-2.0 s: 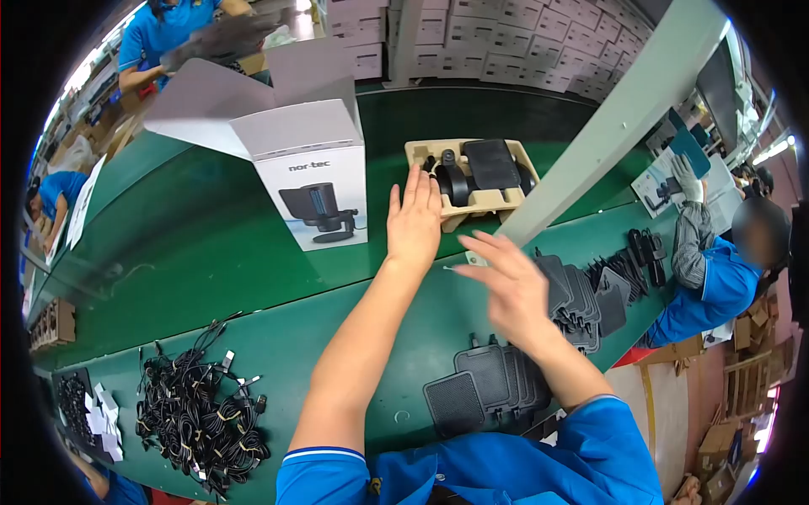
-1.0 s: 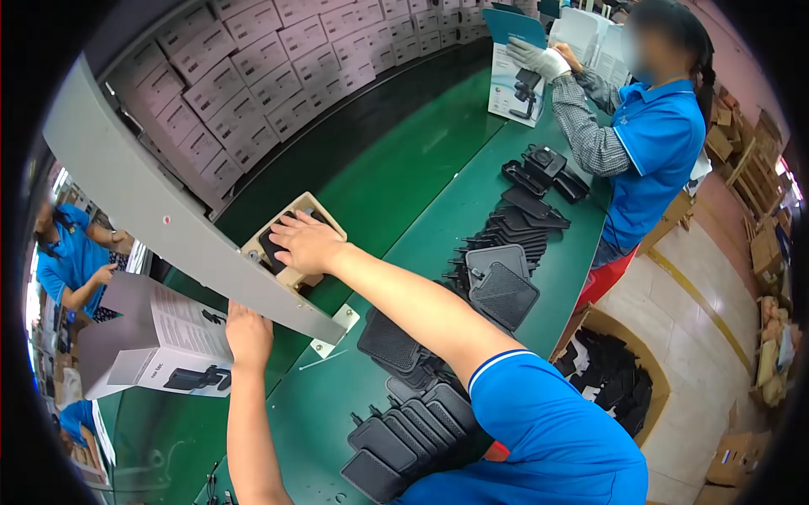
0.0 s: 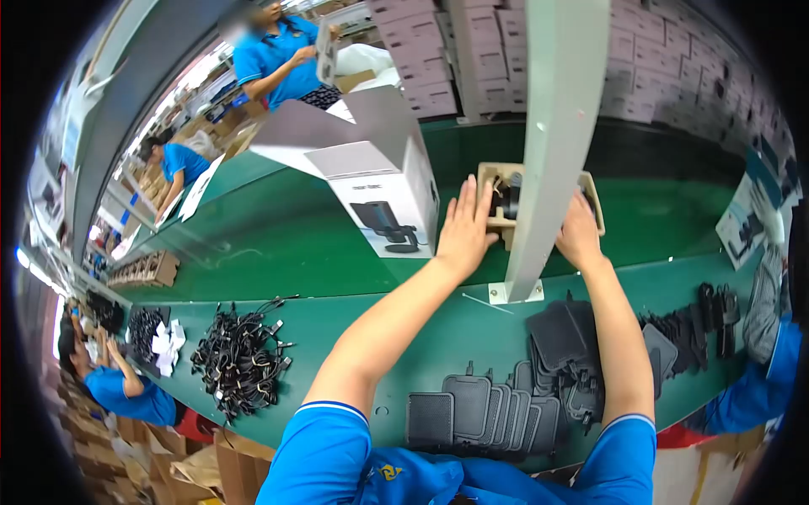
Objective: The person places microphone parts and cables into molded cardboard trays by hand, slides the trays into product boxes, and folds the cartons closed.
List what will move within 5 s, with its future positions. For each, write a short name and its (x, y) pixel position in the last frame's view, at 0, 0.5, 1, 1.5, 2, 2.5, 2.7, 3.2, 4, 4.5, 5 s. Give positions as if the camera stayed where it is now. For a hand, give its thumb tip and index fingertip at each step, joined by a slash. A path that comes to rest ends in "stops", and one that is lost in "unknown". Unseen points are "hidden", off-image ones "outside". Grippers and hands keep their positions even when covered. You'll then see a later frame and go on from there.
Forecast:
molded cardboard tray with microphone parts: (531, 202) (544, 191) (615, 200) stops
white and teal product box: (383, 192) (383, 192) (383, 192) (383, 192) (429, 173) (433, 175) (443, 177) (449, 179) (453, 178) (460, 174) (481, 168)
white paper backing strip: hidden hidden hidden hidden hidden hidden hidden hidden hidden (389, 100) (354, 264)
left hand: (491, 237)/(486, 186) (369, 370)/(349, 338) (354, 383)/(346, 363) (275, 315)/(268, 291) (302, 142)/(293, 121) (345, 106)/(333, 100) (349, 113)/(341, 107) (363, 119)/(351, 105) (374, 100)/(364, 99) (330, 127)/(331, 128) (329, 272)/(331, 273)
right hand: (548, 215)/(547, 193) (566, 217)/(565, 197) (482, 258)/(469, 227) (285, 172)/(275, 122) (333, 126)/(326, 101) (364, 119)/(359, 93) (360, 115)/(357, 94) (368, 118)/(371, 99) (389, 117)/(381, 87) (403, 116)/(384, 78) (388, 279)/(366, 252)

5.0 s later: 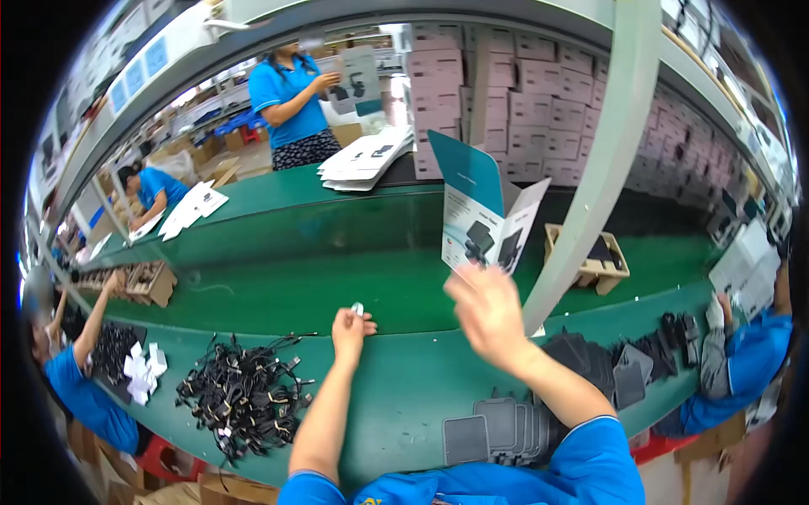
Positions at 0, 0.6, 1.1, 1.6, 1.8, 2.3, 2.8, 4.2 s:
white paper backing strip: (358, 309) (401, 317) stops
black mesh pop filter: (465, 439) (465, 439) (465, 439) (514, 397) (523, 376) stops
left hand: (357, 313)/(358, 314) (365, 339)/(357, 314) (399, 351)/(415, 339) (439, 379)/(456, 371) (447, 382)/(463, 372) (454, 388)/(467, 380) (468, 422)/(482, 413) (556, 467)/(568, 457)
right hand: (466, 309)/(458, 286) (427, 471)/(403, 459) (459, 472)/(438, 456) (476, 445)/(468, 424) (427, 483)/(414, 469) (466, 431)/(456, 411) (422, 430)/(419, 404) unknown

